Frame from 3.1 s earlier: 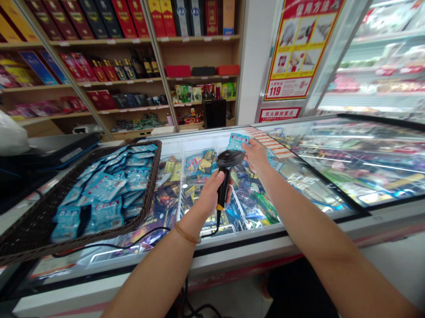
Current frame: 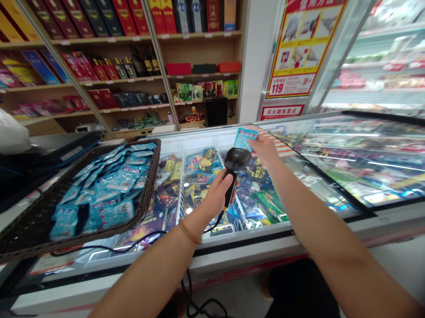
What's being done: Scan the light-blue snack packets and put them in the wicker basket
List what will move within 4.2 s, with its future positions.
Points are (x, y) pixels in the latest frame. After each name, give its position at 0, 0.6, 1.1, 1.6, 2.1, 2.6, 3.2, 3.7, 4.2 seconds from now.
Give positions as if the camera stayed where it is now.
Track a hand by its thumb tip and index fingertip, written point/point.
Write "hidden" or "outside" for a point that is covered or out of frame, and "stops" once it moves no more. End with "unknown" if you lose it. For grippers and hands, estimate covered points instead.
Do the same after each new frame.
black handheld barcode scanner: (234, 169) (234, 169) (179, 158) (80, 176) (169, 160) (203, 166) (206, 168) (216, 170) (224, 171)
light-blue snack packet: (245, 139) (245, 140) (217, 147) (126, 156) hidden hidden hidden hidden hidden
light-blue snack packet: (252, 155) (252, 155) (252, 155) (252, 155) (252, 155) (252, 155) (240, 162) (230, 145) (229, 142)
left hand: (235, 174)/(235, 178) (235, 174)/(235, 177) (176, 153)/(186, 164) (61, 163)/(89, 170) (167, 155)/(176, 166) (204, 163)/(208, 173) (207, 167)/(210, 176) (216, 172)/(219, 178) (223, 175)/(225, 179)
right hand: (246, 139)/(247, 140) (247, 139)/(247, 139) (216, 144)/(221, 145) (127, 149)/(127, 144) (205, 152)/(203, 151) (253, 155)/(258, 152) (245, 161)/(251, 157) (241, 141)/(243, 142) (237, 139)/(241, 144)

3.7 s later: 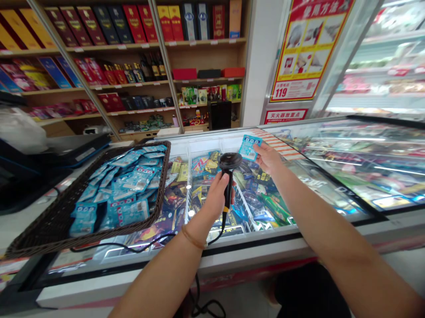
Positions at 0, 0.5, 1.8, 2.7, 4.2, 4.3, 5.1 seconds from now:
black handheld barcode scanner: (228, 171) (237, 173) (115, 170) (201, 159) (224, 169) (227, 170) (234, 172)
light-blue snack packet: (250, 147) (253, 144) (120, 147) hidden hidden hidden hidden
light-blue snack packet: (254, 149) (254, 149) (254, 149) (254, 149) (246, 144) (244, 146) (241, 145)
left hand: (230, 173)/(230, 179) (236, 176)/(236, 180) (103, 161)/(124, 169) (199, 154)/(206, 165) (226, 170)/(226, 177) (228, 171)/(228, 177) (235, 175)/(234, 179)
right hand: (250, 144)/(252, 145) (247, 141)/(250, 146) (156, 141)/(155, 140) (234, 150)/(230, 146) (240, 144)/(241, 147) (238, 146)/(241, 148) (242, 141)/(242, 149)

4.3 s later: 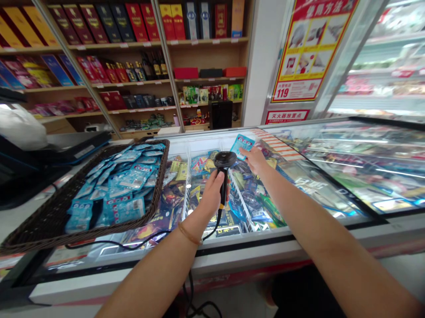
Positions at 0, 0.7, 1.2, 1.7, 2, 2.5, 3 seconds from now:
black handheld barcode scanner: (224, 170) (232, 172) (232, 172) (198, 155) (146, 154) (96, 168) (118, 163)
light-blue snack packet: (242, 146) (240, 144) (240, 145) (230, 148) (194, 146) (128, 157) hidden
left hand: (225, 170)/(226, 176) (232, 174)/(232, 178) (232, 175)/(233, 179) (199, 150)/(202, 162) (142, 144)/(154, 157) (82, 160)/(105, 169) (109, 157)/(127, 167)
right hand: (237, 145)/(240, 148) (241, 141)/(241, 148) (242, 141)/(242, 148) (232, 144)/(232, 149) (200, 143)/(197, 144) (136, 153)/(134, 155) (156, 152)/(157, 153)

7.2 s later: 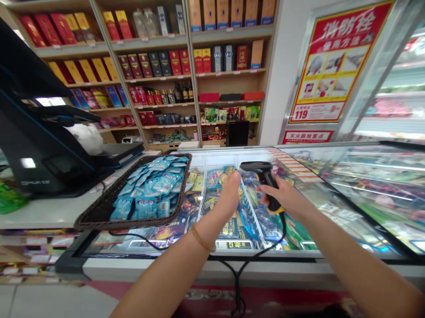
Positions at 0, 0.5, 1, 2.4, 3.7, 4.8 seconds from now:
black handheld barcode scanner: (264, 178) (322, 160) (294, 160) (269, 179) (265, 182) (286, 176)
light-blue snack packet: hidden hidden hidden (224, 169) (226, 167) (235, 169)
left hand: (235, 170)/(239, 171) (256, 248)/(261, 248) (195, 167)/(195, 165) (224, 169)/(223, 168) (225, 169)/(223, 168) (237, 167)/(232, 168)
right hand: (258, 185)/(261, 183) (309, 166)/(314, 168) (284, 164)/(287, 166) (263, 188)/(265, 188) (258, 193)/(265, 194) (276, 180)/(282, 181)

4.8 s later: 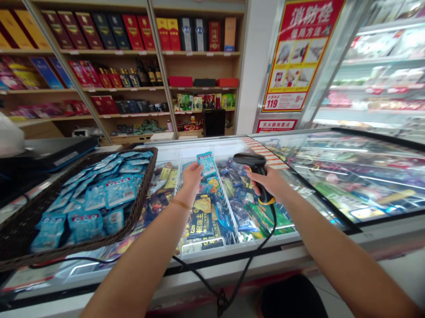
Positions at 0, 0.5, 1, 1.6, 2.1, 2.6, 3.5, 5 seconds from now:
black handheld barcode scanner: (256, 169) (318, 161) (311, 163) (236, 168) (232, 178) (231, 180) (233, 178) (230, 178)
light-blue snack packet: (207, 163) (268, 157) (278, 166) stops
light-blue snack packet: hidden hidden hidden hidden hidden (130, 179) (199, 167) (197, 160)
left hand: (208, 162)/(203, 163) (266, 158)/(263, 156) unknown
right hand: (246, 174)/(252, 175) (303, 160)/(309, 165) (297, 164)/(303, 168) (225, 169)/(230, 170) (221, 180)/(227, 179) (220, 183)/(228, 182) (223, 181)/(229, 181) (221, 186)/(227, 186)

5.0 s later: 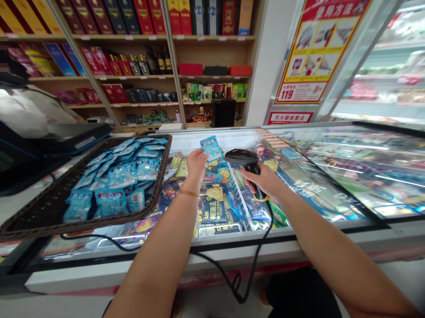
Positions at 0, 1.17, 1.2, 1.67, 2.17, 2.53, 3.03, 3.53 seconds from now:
black handheld barcode scanner: (248, 165) (338, 160) (335, 160) (269, 154) (239, 164) (244, 164) (247, 163) (243, 161)
light-blue snack packet: (211, 148) (288, 152) stops
light-blue snack packet: hidden hidden hidden hidden hidden (151, 151) (178, 150) (202, 149)
left hand: (211, 154)/(206, 150) (280, 152)/(277, 149) (280, 152)/(277, 149) (203, 143)/(198, 138) (153, 144)/(145, 143) (148, 147)/(142, 146) unknown
right hand: (239, 172)/(244, 173) (322, 159)/(327, 162) (320, 158)/(325, 161) (257, 155)/(263, 156) (229, 166)/(236, 166) (233, 166)/(240, 167) (236, 165)/(241, 165) (234, 167)/(239, 168)

